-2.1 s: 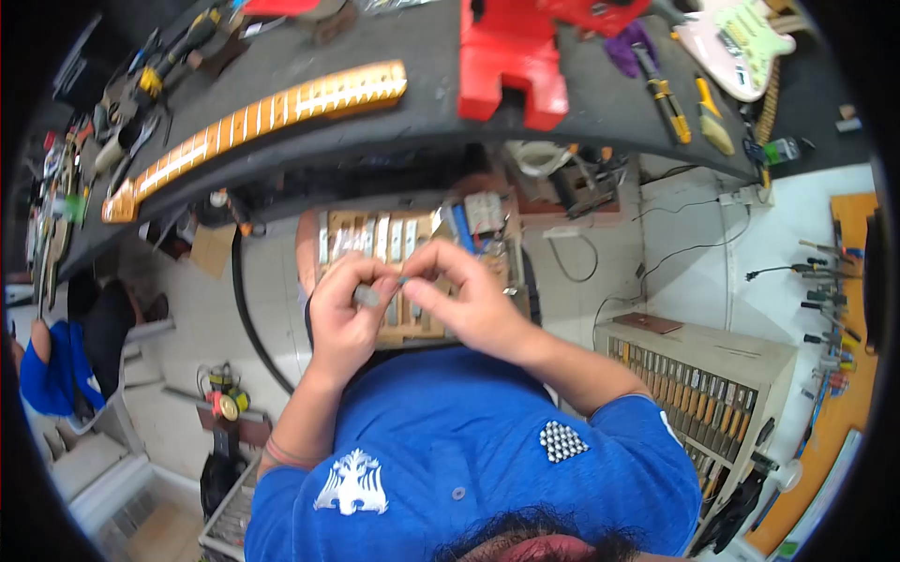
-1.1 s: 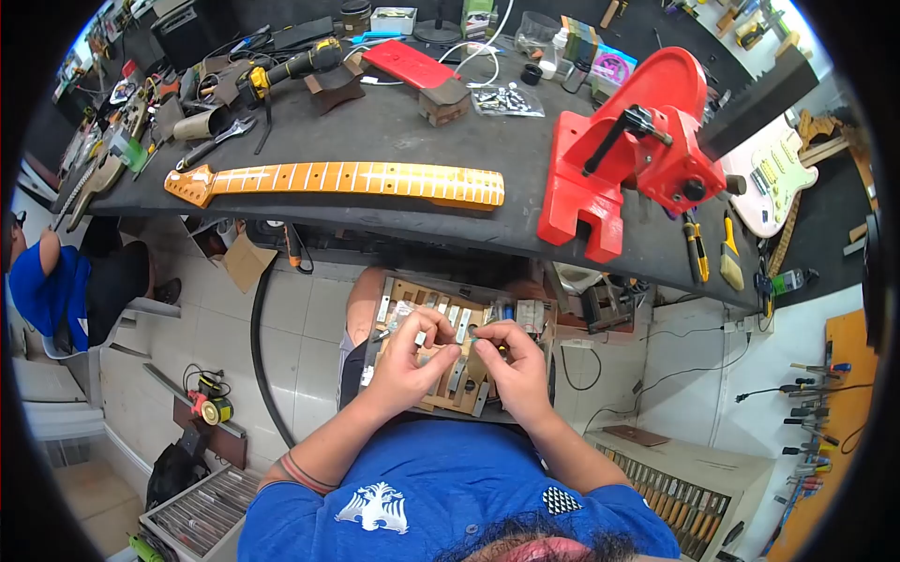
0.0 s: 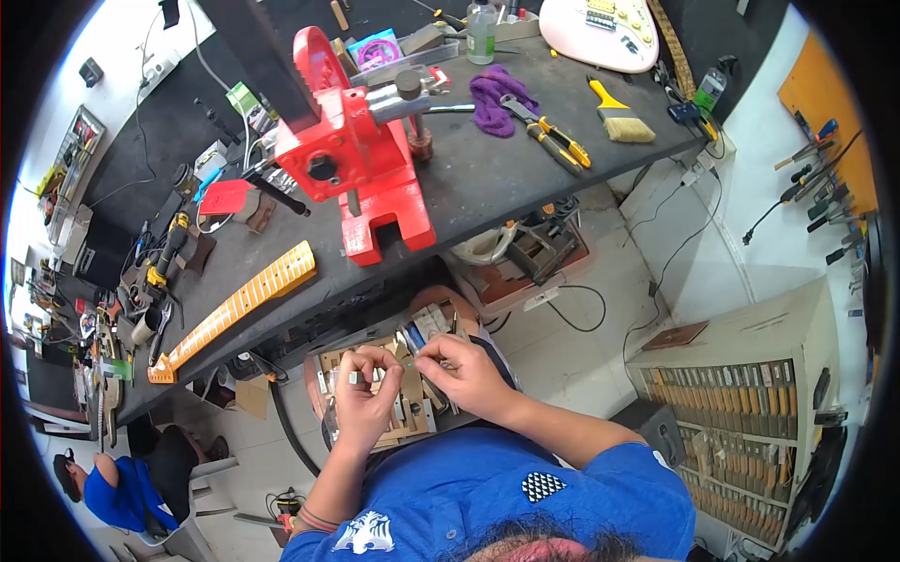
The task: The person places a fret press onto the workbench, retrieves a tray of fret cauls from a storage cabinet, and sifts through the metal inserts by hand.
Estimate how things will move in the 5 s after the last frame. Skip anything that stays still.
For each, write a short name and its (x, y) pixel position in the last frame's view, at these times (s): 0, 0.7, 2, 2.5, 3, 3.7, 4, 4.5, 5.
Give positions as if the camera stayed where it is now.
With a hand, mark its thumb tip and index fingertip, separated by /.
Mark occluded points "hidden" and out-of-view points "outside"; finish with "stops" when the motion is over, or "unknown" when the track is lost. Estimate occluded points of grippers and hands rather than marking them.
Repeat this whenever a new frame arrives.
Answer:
metal fret caul: (354, 378) (344, 395) (320, 369) (307, 360) (315, 369) (312, 374) (307, 379) (313, 385) (332, 392)
small green-tipped screw: (416, 357) (377, 385) (430, 342) (445, 389) (442, 395) (438, 404) stops
small clear plastic bag: (348, 374) (348, 374) (348, 374) (348, 374) (348, 374) (348, 374) (344, 376) (391, 330) (390, 320)
tan oval sandpaper piece: (401, 373) (401, 373) (401, 373) (401, 373) (401, 373) (387, 387) (389, 364) stops
left hand: (397, 370)/(369, 376) (367, 387)/(344, 398) (346, 369)/(337, 373) (313, 366)/(313, 357) (322, 380)/(312, 360) (316, 380)/(306, 359) (310, 385)/(299, 363) (312, 386)/(306, 369) (326, 388)/(326, 377)
right hand: (419, 364)/(423, 360) (395, 383)/(397, 379) (443, 344)/(446, 338) (463, 384)/(460, 377) (417, 375)/(411, 366) (392, 358)/(378, 347) (339, 383)/(325, 366) (379, 346)/(368, 330) (385, 390)/(374, 374)

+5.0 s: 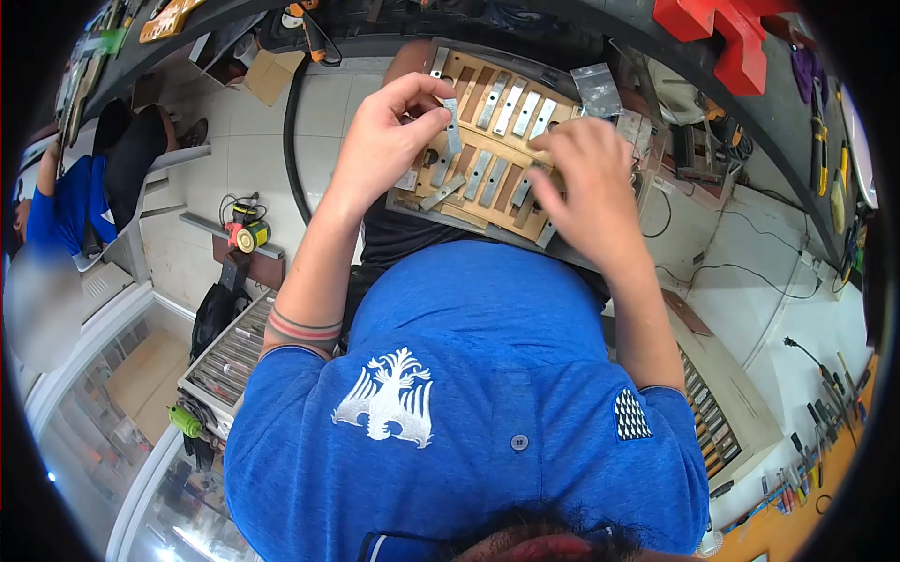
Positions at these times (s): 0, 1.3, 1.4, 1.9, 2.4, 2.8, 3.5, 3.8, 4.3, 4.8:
metal fret caul: (451, 124) (447, 122) (447, 122) (455, 125) (465, 134) (482, 156) (464, 138) (502, 174) (512, 185) (513, 188)
metal fret caul: (494, 181) (506, 177) (552, 162) (583, 157) (589, 143) (583, 150) (580, 129) stops
metal fret caul: (522, 190) (522, 190) (522, 190) (522, 190) (522, 190) (522, 190) (522, 190) (542, 179) (568, 169) (569, 167)
left hand: (448, 114)/(454, 97) (446, 109)/(453, 92) (447, 109)/(454, 92) (454, 112)/(461, 96) (464, 122)/(476, 104) (481, 145)/(490, 130) (464, 125)/(475, 110) (499, 162)/(506, 147) (505, 200)/(520, 165) (498, 212)/(526, 165)
right hand: (543, 173)/(546, 143) (503, 203)/(521, 150) (578, 173)/(532, 142) (643, 149)/(561, 142) (626, 130)/(575, 135) (606, 130)/(571, 129) (532, 200)/(550, 158) (540, 204)/(562, 154) (564, 203)/(587, 147) (566, 199)/(583, 138)

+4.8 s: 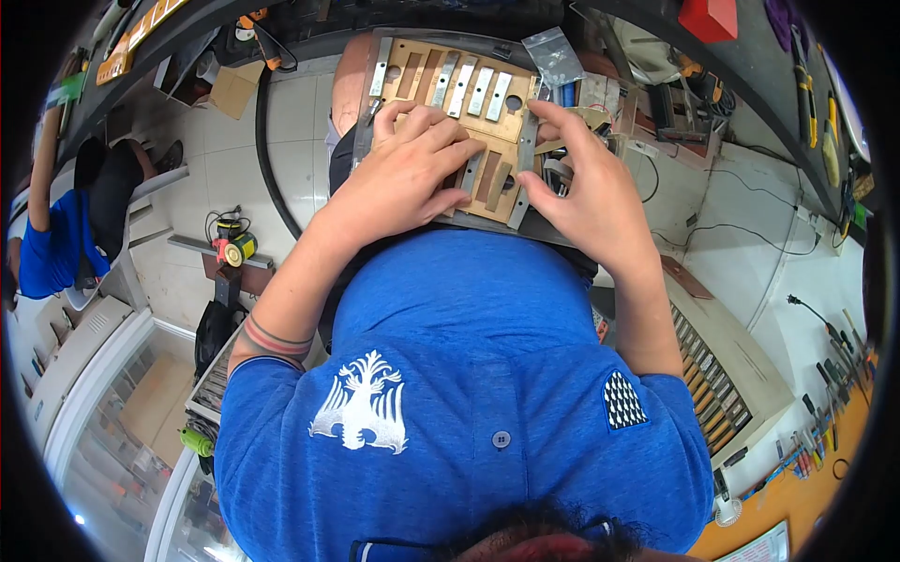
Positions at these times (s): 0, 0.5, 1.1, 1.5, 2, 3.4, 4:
metal fret caul: (529, 140) (546, 126) (461, 131) (482, 189) stops
metal fret caul: (517, 209) (517, 209) (517, 209) (517, 211) (520, 214) (540, 220) hidden
left hand: (460, 198)/(483, 145) (424, 139)/(433, 104) (464, 148)/(469, 116) (492, 169)/(495, 153) (487, 169)/(495, 151) (483, 206)/(502, 155) (399, 76)/(397, 57)
right hand: (528, 176)/(538, 107) (541, 164)/(554, 95) (521, 199)/(507, 178) (552, 197)/(547, 190) (552, 212)/(541, 206) (543, 178)/(546, 164) (523, 200)/(525, 188)

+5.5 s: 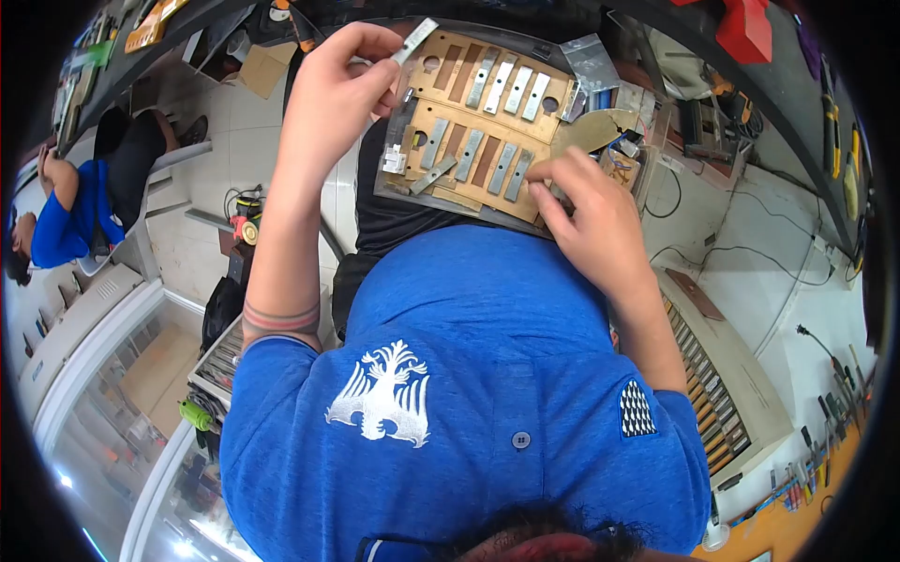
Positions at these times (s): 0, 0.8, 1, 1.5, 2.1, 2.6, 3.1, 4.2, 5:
metal fret caul: (413, 42) (515, 135) (518, 153) (487, 112) (433, 66) (399, 65) (442, 70) (460, 84) (460, 84)
short metal fret caul: (433, 174) (433, 174) (433, 174) (433, 174) (433, 174) (425, 189) (519, 155) stops
left hand: (397, 64)/(403, 38) (494, 183)/(507, 121) (498, 196)/(511, 142) (472, 135)/(473, 112) (423, 84)/(420, 64) (392, 81)/(386, 54) (432, 87)/(426, 69) (453, 119)/(433, 110) (452, 118)/(431, 115)
right hand: (537, 193)/(539, 181) (521, 143)/(517, 149) (522, 159)/(524, 166) (514, 168)/(507, 159) (504, 173)/(496, 155) (457, 182)/(448, 174) (537, 168)/(538, 156) stops

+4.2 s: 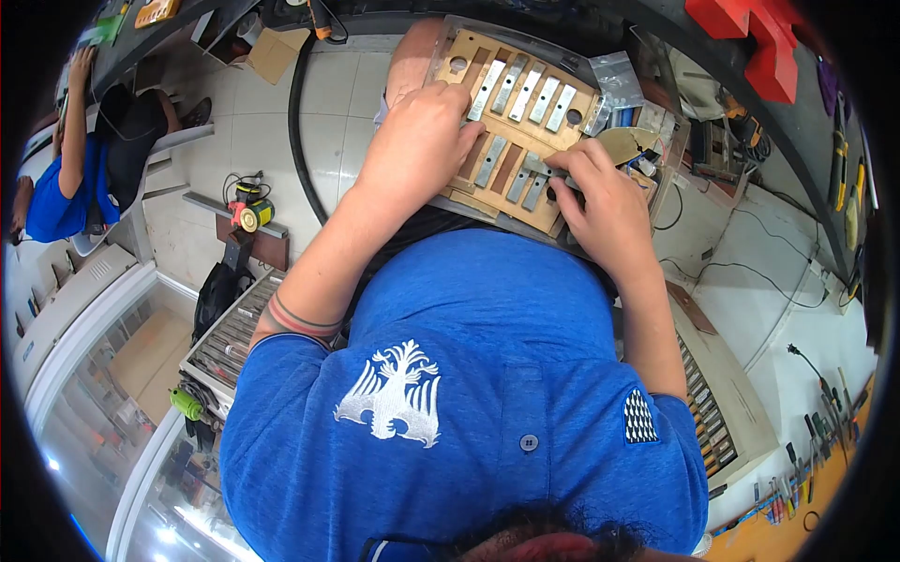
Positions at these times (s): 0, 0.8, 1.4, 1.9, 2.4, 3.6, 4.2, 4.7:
metal fret caul: (487, 89) (486, 89) (483, 85) (468, 76) (495, 86) (530, 86) stops
metal fret caul: (526, 93) (526, 93) (526, 93) (527, 88) (590, 95) (593, 128) stops
left hand: (477, 124)/(457, 113) (475, 122)/(454, 118) (471, 114)/(448, 112) (452, 102)/(433, 100) (481, 114)/(456, 110) (521, 120)/(501, 115) (525, 117)/(502, 111) (526, 113)/(503, 106)
right hand: (558, 185)/(559, 169) (556, 186)/(558, 168) (535, 133)/(563, 89) (521, 115)/(552, 62) (574, 131)/(614, 70) (574, 162)/(617, 105) stops

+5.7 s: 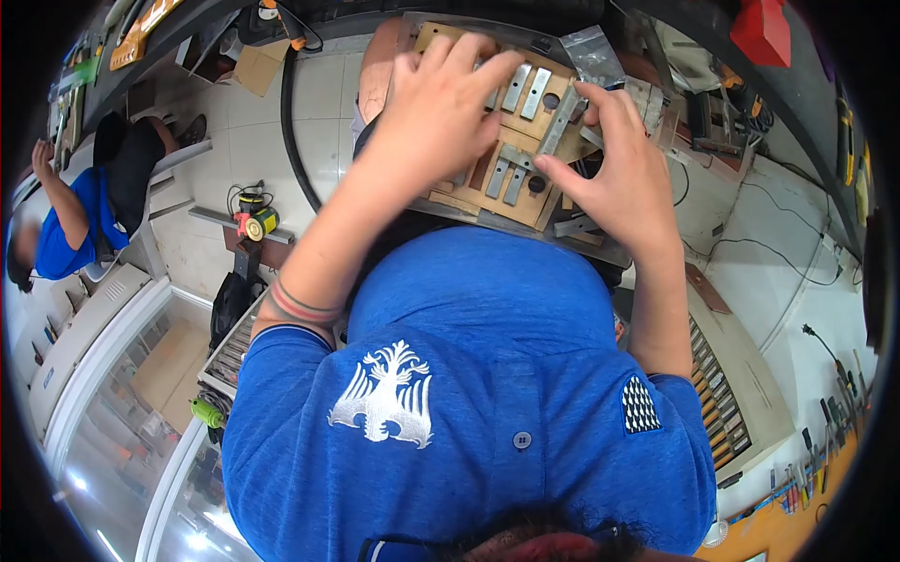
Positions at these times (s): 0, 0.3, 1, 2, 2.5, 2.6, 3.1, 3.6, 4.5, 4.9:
metal fret caul: (558, 121) (560, 123) (556, 125) (553, 124) (552, 124) (553, 124) (550, 124) (549, 125) (520, 142) (523, 152)
left hand: (490, 103)/(508, 62) (483, 99)/(518, 53) (484, 106)/(509, 61) (481, 102)/(502, 64) (480, 100)/(504, 53) (480, 100)/(505, 46) (478, 99)/(501, 37) (474, 96)/(500, 39) (477, 95)/(507, 64) (481, 95)/(509, 68)
right hand: (546, 162)/(583, 93) (546, 164)/(583, 92) (543, 165)/(578, 94) (544, 164)/(576, 95) (542, 164)/(574, 93) (542, 164)/(572, 93) (540, 164)/(570, 91) (540, 163)/(570, 92) (518, 185)/(539, 106) (525, 194)/(539, 116)

